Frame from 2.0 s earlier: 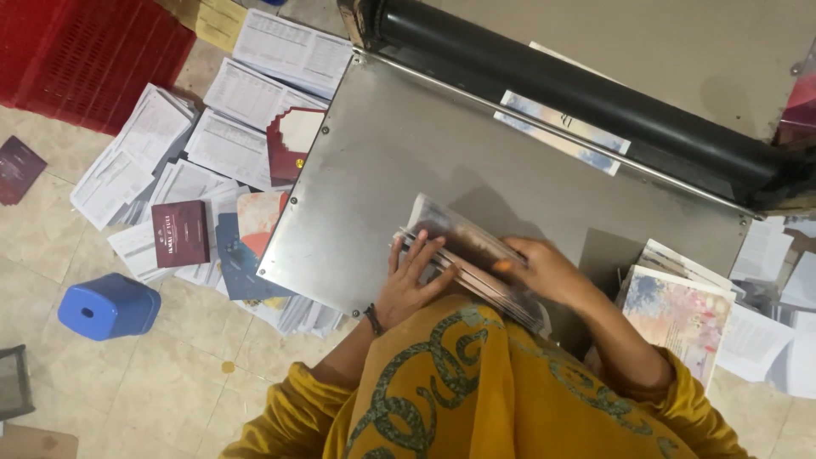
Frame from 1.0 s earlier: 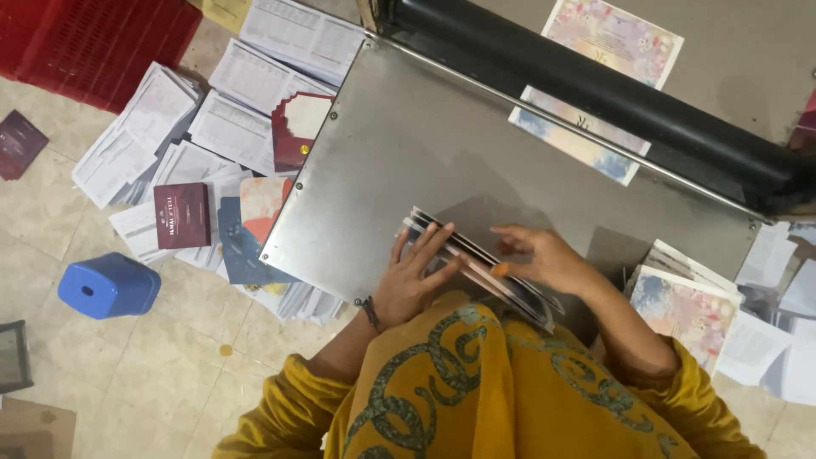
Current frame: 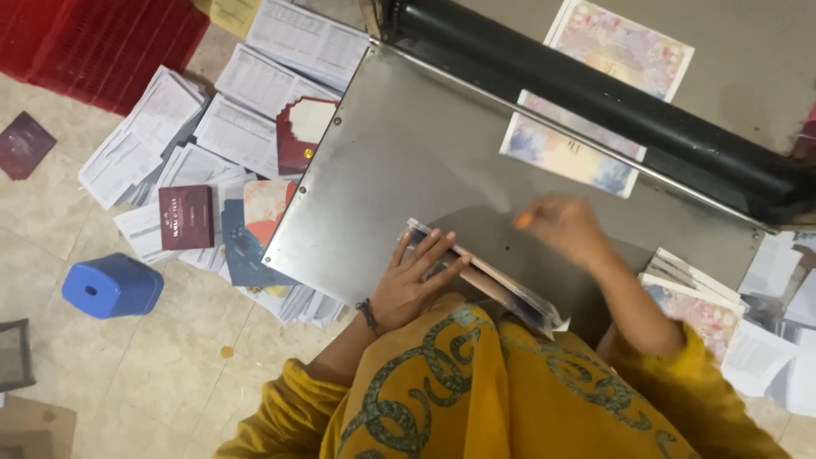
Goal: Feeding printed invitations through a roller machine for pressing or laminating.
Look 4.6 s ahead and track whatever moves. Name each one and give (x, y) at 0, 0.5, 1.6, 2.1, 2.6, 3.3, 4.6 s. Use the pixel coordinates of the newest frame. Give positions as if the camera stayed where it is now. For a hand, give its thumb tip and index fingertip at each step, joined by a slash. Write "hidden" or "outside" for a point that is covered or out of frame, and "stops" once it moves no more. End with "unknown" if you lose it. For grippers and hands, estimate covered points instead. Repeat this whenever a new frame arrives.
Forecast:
thin bundle of floral invitations: (485, 277) (484, 277) (486, 282) (478, 288) (483, 283) (475, 301) hidden
floral invitation card: hidden (485, 262) (622, 50) (622, 50) hidden hidden hidden
floral invitation card: hidden hidden (530, 208) (575, 163) (612, 61) (612, 61) hidden
floral invitation card: hidden hidden hidden hidden (474, 241) (531, 206) (622, 64)
left hand: (443, 275)/(471, 260) (462, 281)/(476, 258) (450, 280)/(475, 266) (449, 285)/(470, 271) (453, 285)/(463, 264) (421, 278)/(423, 272) (426, 227)/(437, 206)
right hand: (529, 223)/(534, 210) (492, 272)/(493, 266) (533, 220)/(535, 203) (540, 194)/(561, 169) (516, 271)/(508, 254) (534, 219)/(540, 203) (569, 250)/(563, 223)

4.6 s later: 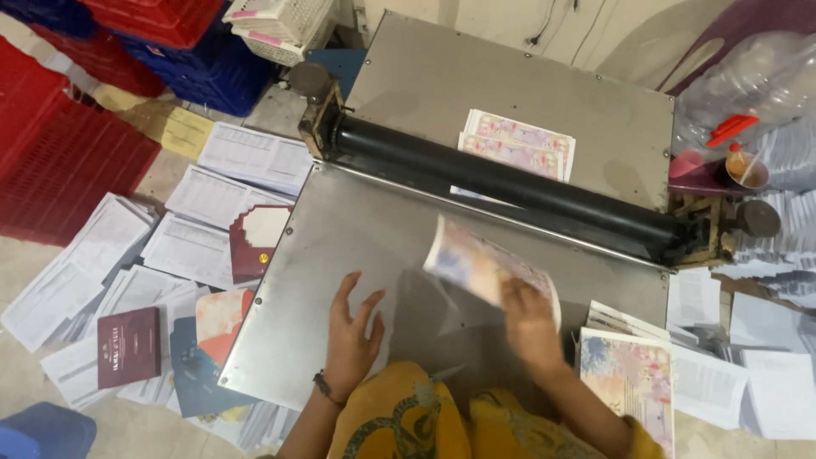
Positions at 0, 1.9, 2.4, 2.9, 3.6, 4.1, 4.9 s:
small stack of floral invitations: (519, 145) (516, 151) (573, 107) (572, 258) (627, 435) hidden hidden
thick stack of floral invitations: (626, 375) (626, 375) (626, 375) (626, 375) (611, 397) (600, 413) (616, 402)
left hand: (377, 312)/(383, 291) (500, 141)/(467, 120) (558, 87)/(540, 71) (531, 232)/(506, 200) (677, 382)/(664, 362) (681, 340)/(628, 298) (669, 337)/(624, 300)

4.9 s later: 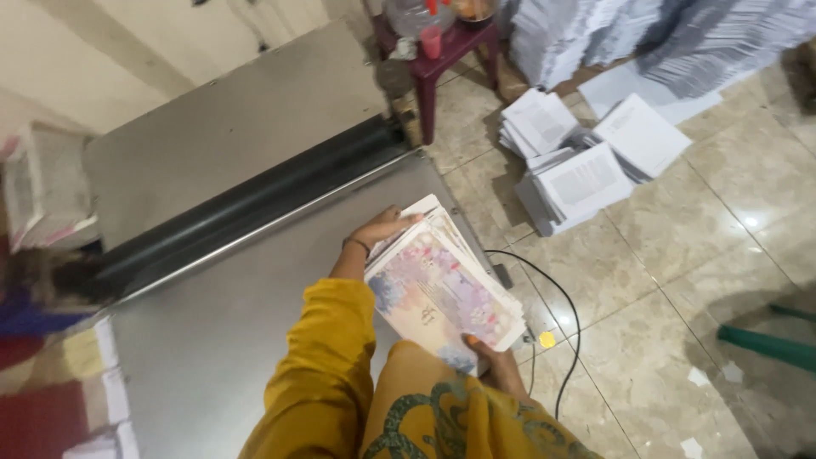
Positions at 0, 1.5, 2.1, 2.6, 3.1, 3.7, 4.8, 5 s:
thick stack of floral invitations: (440, 288) (301, 361) (311, 364) (279, 416) (296, 401) (324, 385) (291, 412) (288, 422)
left hand: (419, 215)/(397, 208) (257, 436)/(190, 388) (268, 433)/(206, 385) outside/(204, 410) outside/(196, 419) outside/(208, 406) outside/(212, 401) outside/(215, 405)
right hand: (468, 338)/(476, 312) (347, 271)/(351, 274) (338, 280)/(343, 284) (428, 275)/(407, 272) (362, 345)/(340, 334) (416, 349)/(411, 322) (349, 437)/(332, 341) outside/(310, 355)

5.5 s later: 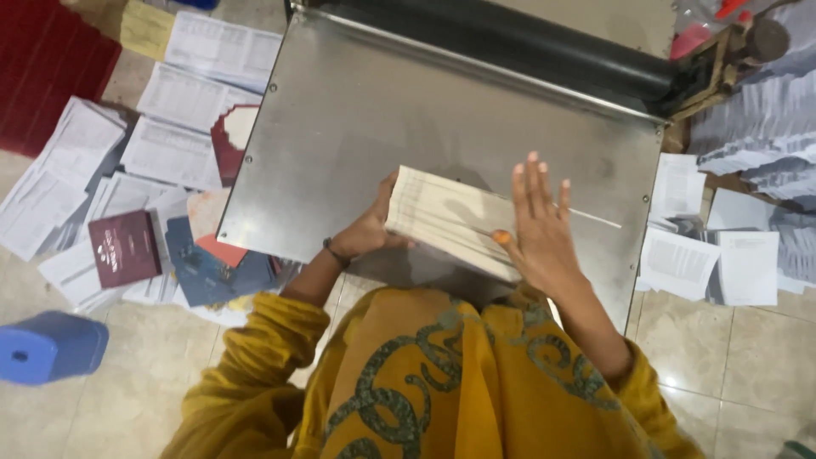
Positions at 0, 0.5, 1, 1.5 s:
left hand: (415, 245)/(402, 168) (415, 245)/(410, 168) (416, 233)/(419, 162) (374, 261)/(364, 203)
right hand: (486, 238)/(517, 168) (486, 306)/(500, 278) (505, 283)/(556, 199) (507, 231)/(513, 199)

